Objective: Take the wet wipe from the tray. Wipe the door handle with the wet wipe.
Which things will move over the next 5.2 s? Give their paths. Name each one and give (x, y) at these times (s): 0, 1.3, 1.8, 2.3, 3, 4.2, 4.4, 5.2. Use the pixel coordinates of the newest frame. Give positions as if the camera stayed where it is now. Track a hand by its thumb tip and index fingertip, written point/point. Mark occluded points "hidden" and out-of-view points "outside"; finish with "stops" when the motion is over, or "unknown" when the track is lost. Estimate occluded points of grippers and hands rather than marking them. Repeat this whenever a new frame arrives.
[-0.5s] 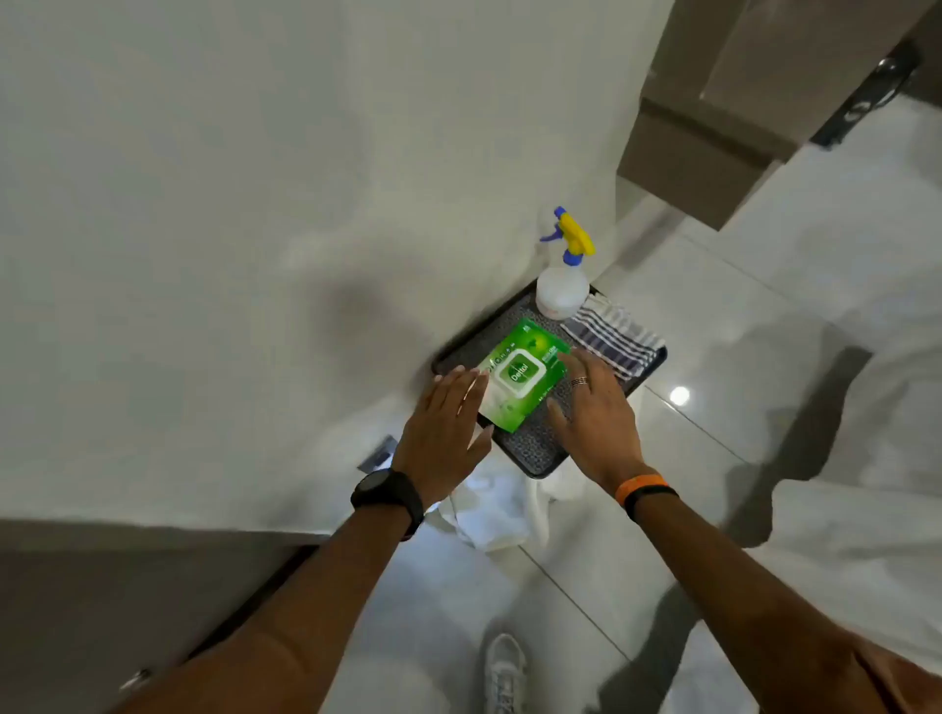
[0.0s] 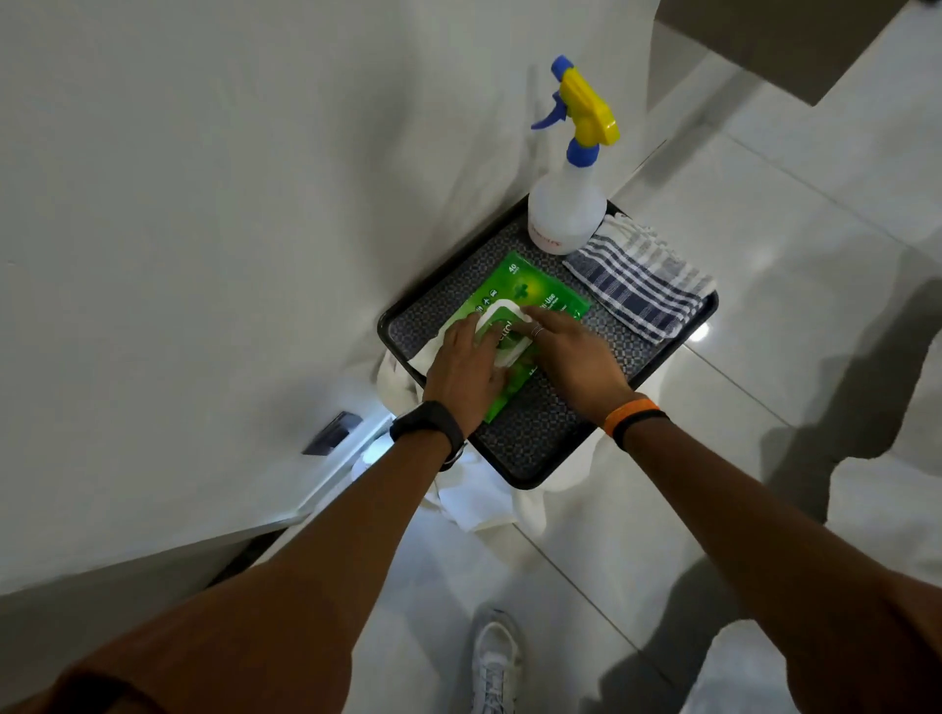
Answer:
white wet wipe: hidden (512, 337) (545, 315) (546, 350) outside hidden hidden hidden
left hand: (499, 362)/(497, 319) (486, 328)/(484, 311) (496, 343)/(503, 310) (505, 363)/(510, 326) outside unknown
right hand: (535, 351)/(518, 317) (508, 339)/(522, 320) (556, 324)/(557, 317) (558, 350)/(550, 344) outside unknown

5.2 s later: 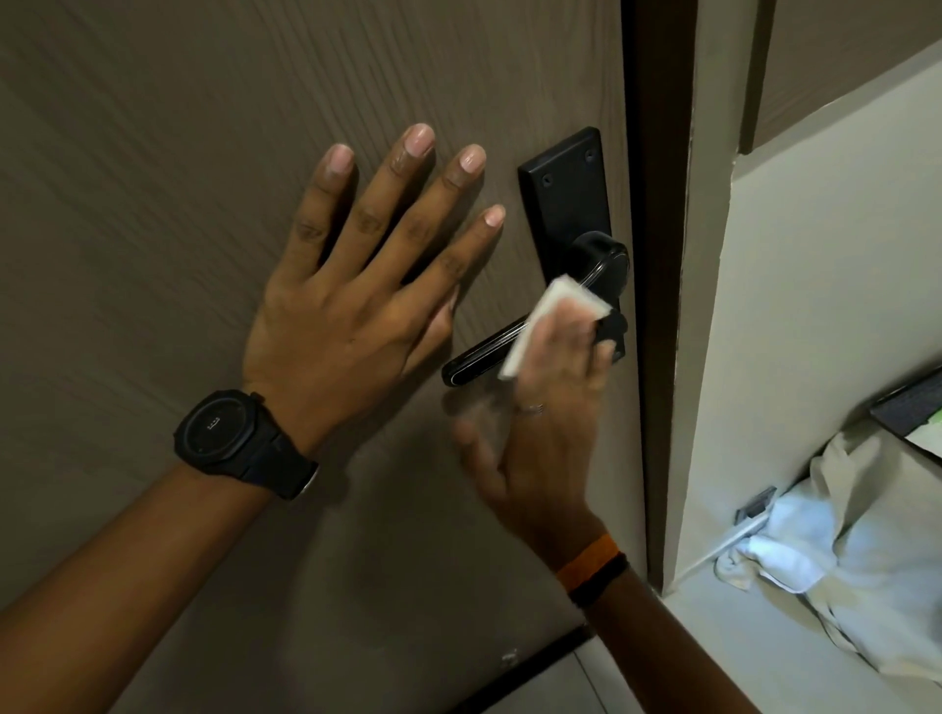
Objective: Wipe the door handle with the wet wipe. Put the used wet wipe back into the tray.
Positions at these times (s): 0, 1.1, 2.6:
white wet wipe: (552, 322) (573, 302) outside
left hand: (448, 267)/(481, 182) (461, 286)/(464, 226) outside
right hand: (468, 397)/(563, 309) (586, 312)/(600, 269) outside

